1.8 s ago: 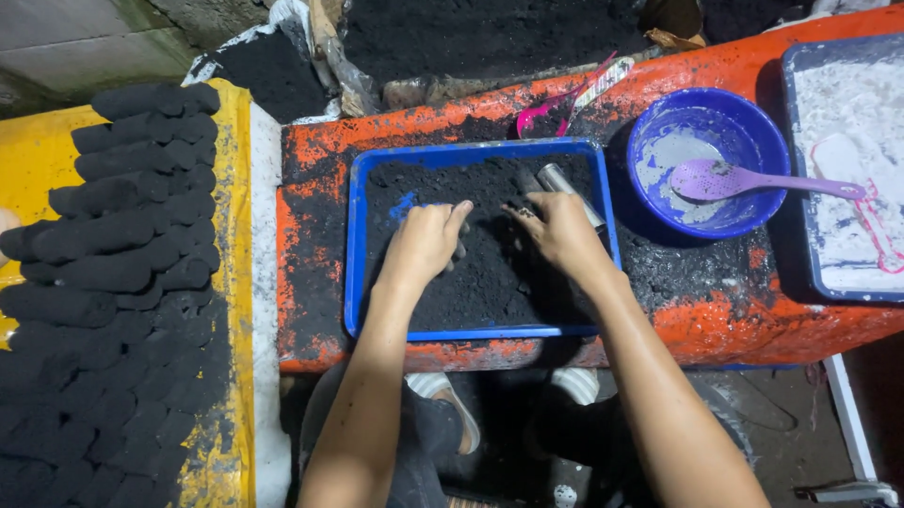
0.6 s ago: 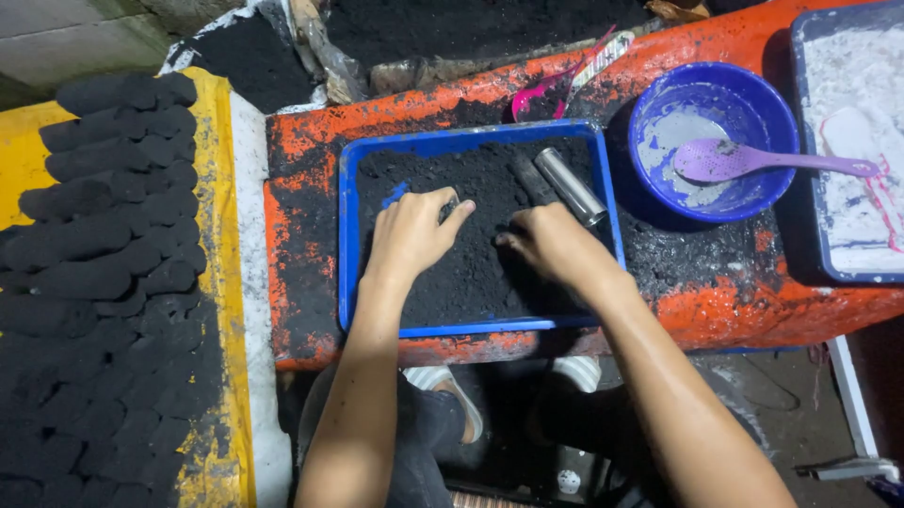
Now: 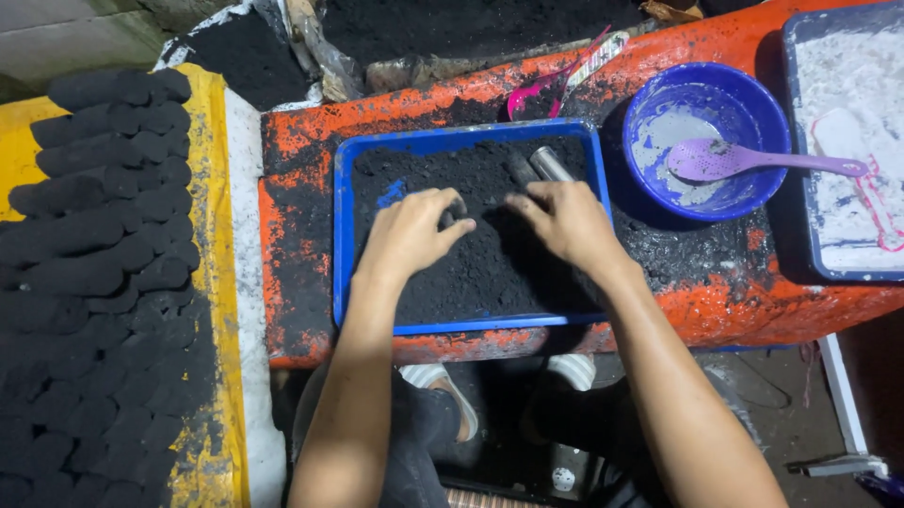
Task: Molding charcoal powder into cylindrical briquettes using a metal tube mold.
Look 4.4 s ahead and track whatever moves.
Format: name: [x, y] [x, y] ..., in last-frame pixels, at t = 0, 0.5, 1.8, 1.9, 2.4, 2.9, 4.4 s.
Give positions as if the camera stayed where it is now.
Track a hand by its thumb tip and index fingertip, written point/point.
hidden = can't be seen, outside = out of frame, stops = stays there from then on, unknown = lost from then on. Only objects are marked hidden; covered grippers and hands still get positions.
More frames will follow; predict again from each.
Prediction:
left hand: [465, 231]/[460, 219] [478, 235]/[475, 215] [457, 237]/[459, 227] [457, 234]/[459, 223] [514, 292]/[486, 189] [476, 233]/[478, 208] [445, 189]/[443, 176]
right hand: [515, 205]/[524, 216] [517, 217]/[520, 190] [490, 221]/[506, 244] [493, 224]/[499, 231] [511, 200]/[519, 195] [520, 211]/[523, 191] [476, 205]/[479, 177]

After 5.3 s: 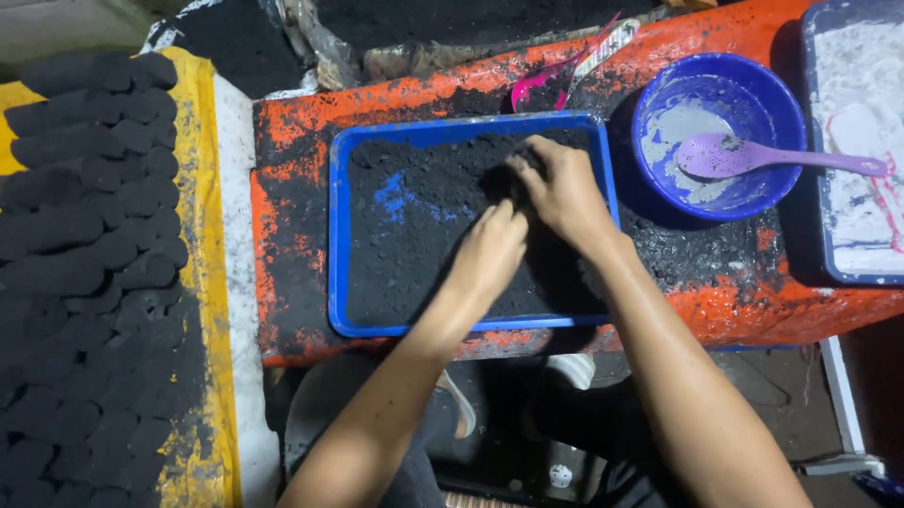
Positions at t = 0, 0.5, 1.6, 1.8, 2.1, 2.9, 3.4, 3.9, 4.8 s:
left hand: [517, 240]/[522, 214] [453, 193]/[449, 188] [455, 192]/[451, 177] [442, 201]/[455, 184] [439, 189]/[426, 165] [495, 281]/[472, 224] [517, 268]/[513, 225] [446, 230]/[441, 205] [447, 206]/[443, 201]
right hand: [514, 165]/[515, 163] [516, 175]/[521, 185] [501, 256]/[496, 235] [496, 246]/[493, 176] [429, 271]/[436, 188] [495, 196]/[508, 211] [505, 195]/[503, 173] [519, 264]/[518, 223] [516, 222]/[508, 210]

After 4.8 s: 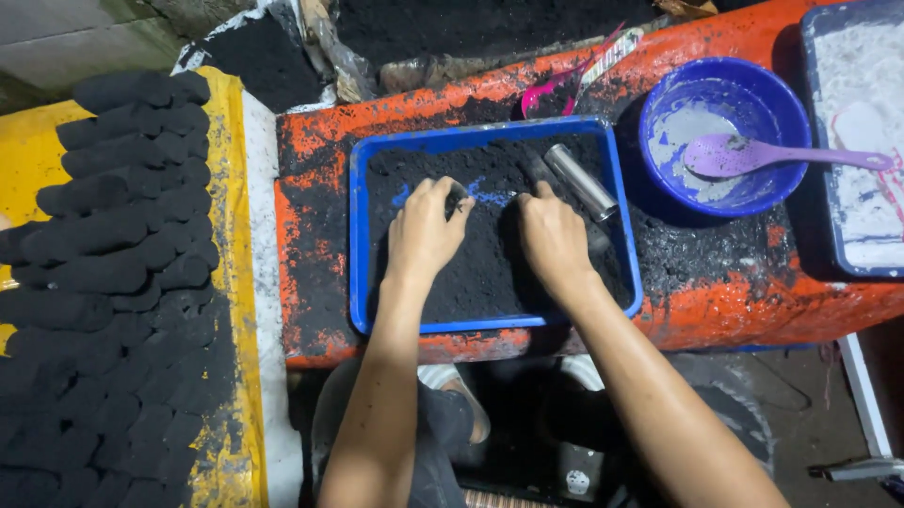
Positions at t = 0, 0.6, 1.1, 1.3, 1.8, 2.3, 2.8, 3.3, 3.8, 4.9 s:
left hand: [466, 201]/[462, 197] [497, 205]/[502, 185] [508, 205]/[509, 186] [511, 204]/[510, 186] [496, 207]/[499, 196] [481, 220]/[467, 229] [477, 227]/[478, 188] [505, 244]/[508, 210] [492, 249]/[497, 212] [476, 206]/[470, 191]
right hand: [532, 217]/[524, 206] [528, 210]/[535, 186] [530, 196]/[545, 176] [534, 196]/[550, 174] [529, 211]/[532, 208] [505, 216]/[496, 185] [533, 212]/[523, 192] [536, 214]/[531, 193] [533, 229]/[526, 210] [522, 217]/[517, 196]

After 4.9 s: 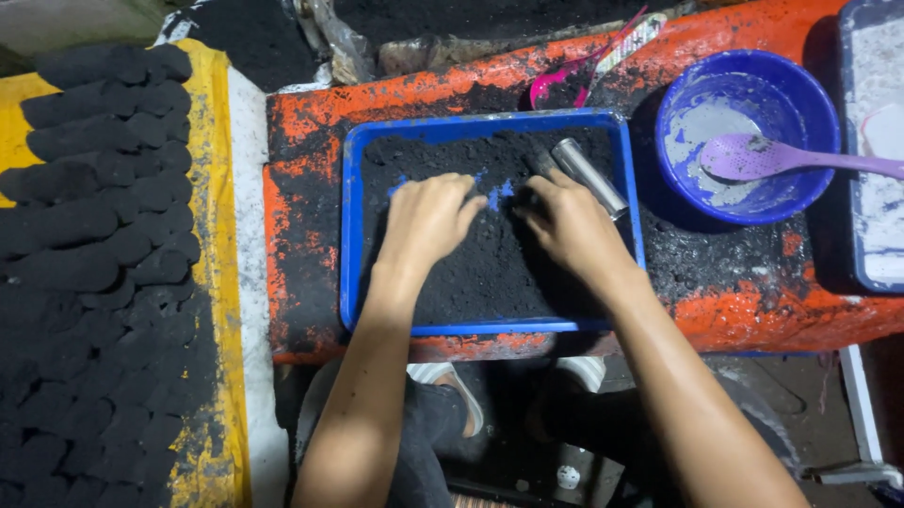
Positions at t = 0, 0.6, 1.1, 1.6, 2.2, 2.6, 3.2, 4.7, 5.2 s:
left hand: [479, 207]/[473, 190] [475, 198]/[466, 186] [475, 199]/[466, 187] [488, 213]/[478, 174] [573, 319]/[533, 213] [534, 264]/[542, 222] [478, 241]/[472, 216] [495, 200]/[490, 186] [466, 170]/[471, 178]
right hand: [528, 221]/[523, 197] [519, 225]/[520, 217] [512, 256]/[507, 236] [506, 260]/[502, 203] [612, 299]/[595, 284] [582, 265]/[575, 245] [567, 275]/[562, 244] [505, 221]/[518, 179] [524, 162]/[522, 165]

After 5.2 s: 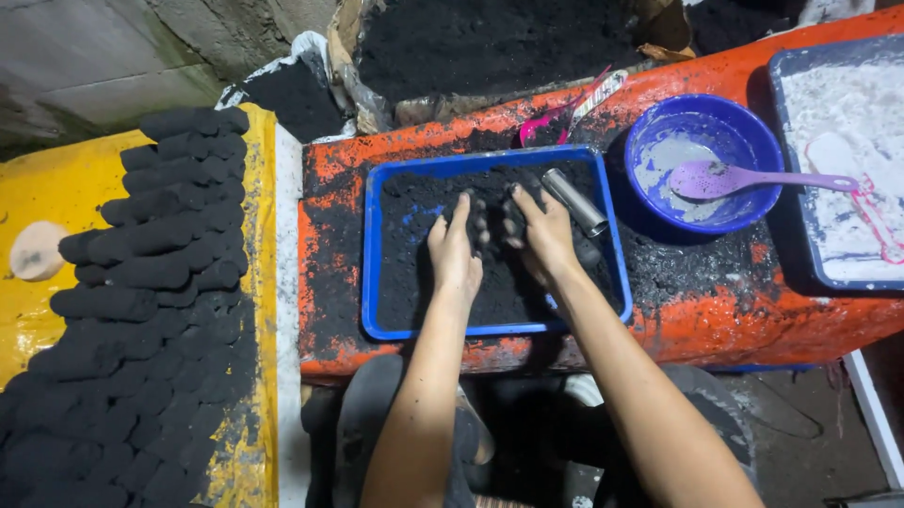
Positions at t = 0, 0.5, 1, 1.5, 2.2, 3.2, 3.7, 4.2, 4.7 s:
left hand: [465, 191]/[470, 199] [479, 188]/[486, 197] [472, 222]/[478, 206] [516, 262]/[496, 216] [502, 243]/[510, 226] [473, 221]/[458, 191] [483, 291]/[469, 246] [480, 248]/[475, 225] [477, 220]/[465, 209]
right hand: [512, 185]/[512, 188] [506, 183]/[507, 208] [513, 208]/[515, 191] [522, 207]/[516, 191] [520, 205]/[515, 188] [496, 276]/[494, 250] [505, 310]/[501, 253] [503, 242]/[499, 209] [509, 201]/[509, 201]

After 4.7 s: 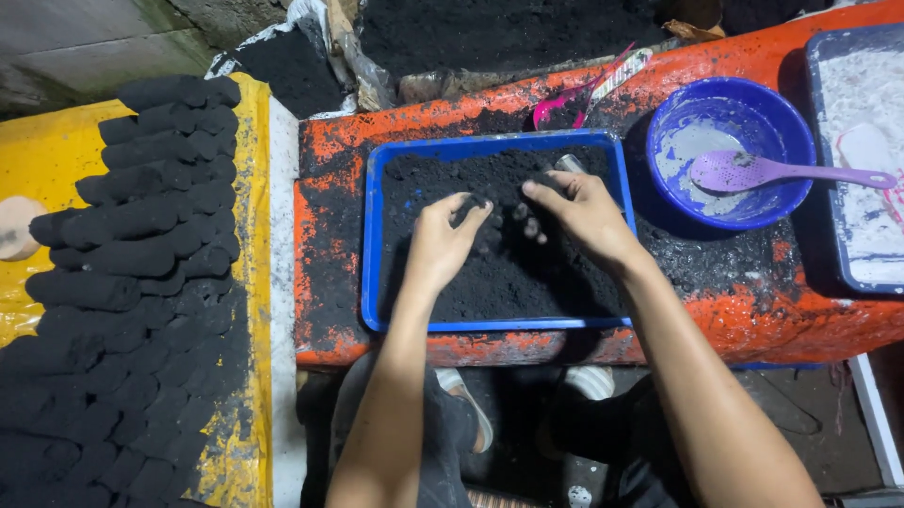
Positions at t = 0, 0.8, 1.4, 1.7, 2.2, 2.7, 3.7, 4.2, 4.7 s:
metal tube mold: [579, 175] [579, 175] [579, 175] [579, 175] [579, 175] [579, 175] [579, 175] [579, 175] [559, 197]
left hand: [489, 208]/[475, 196] [548, 304]/[519, 213] [519, 239]/[515, 217] [481, 230]/[479, 212] [472, 201]/[466, 177] [471, 194]/[464, 178] [452, 216]/[444, 192] [462, 211]/[464, 196] [473, 215]/[473, 202]
right hand: [525, 188]/[524, 187] [528, 194]/[523, 180] [540, 220]/[537, 192] [529, 255]/[515, 233] [517, 248]/[507, 230] [521, 233]/[518, 207] [459, 301]/[453, 245] [496, 252]/[491, 232] [537, 226]/[554, 173]

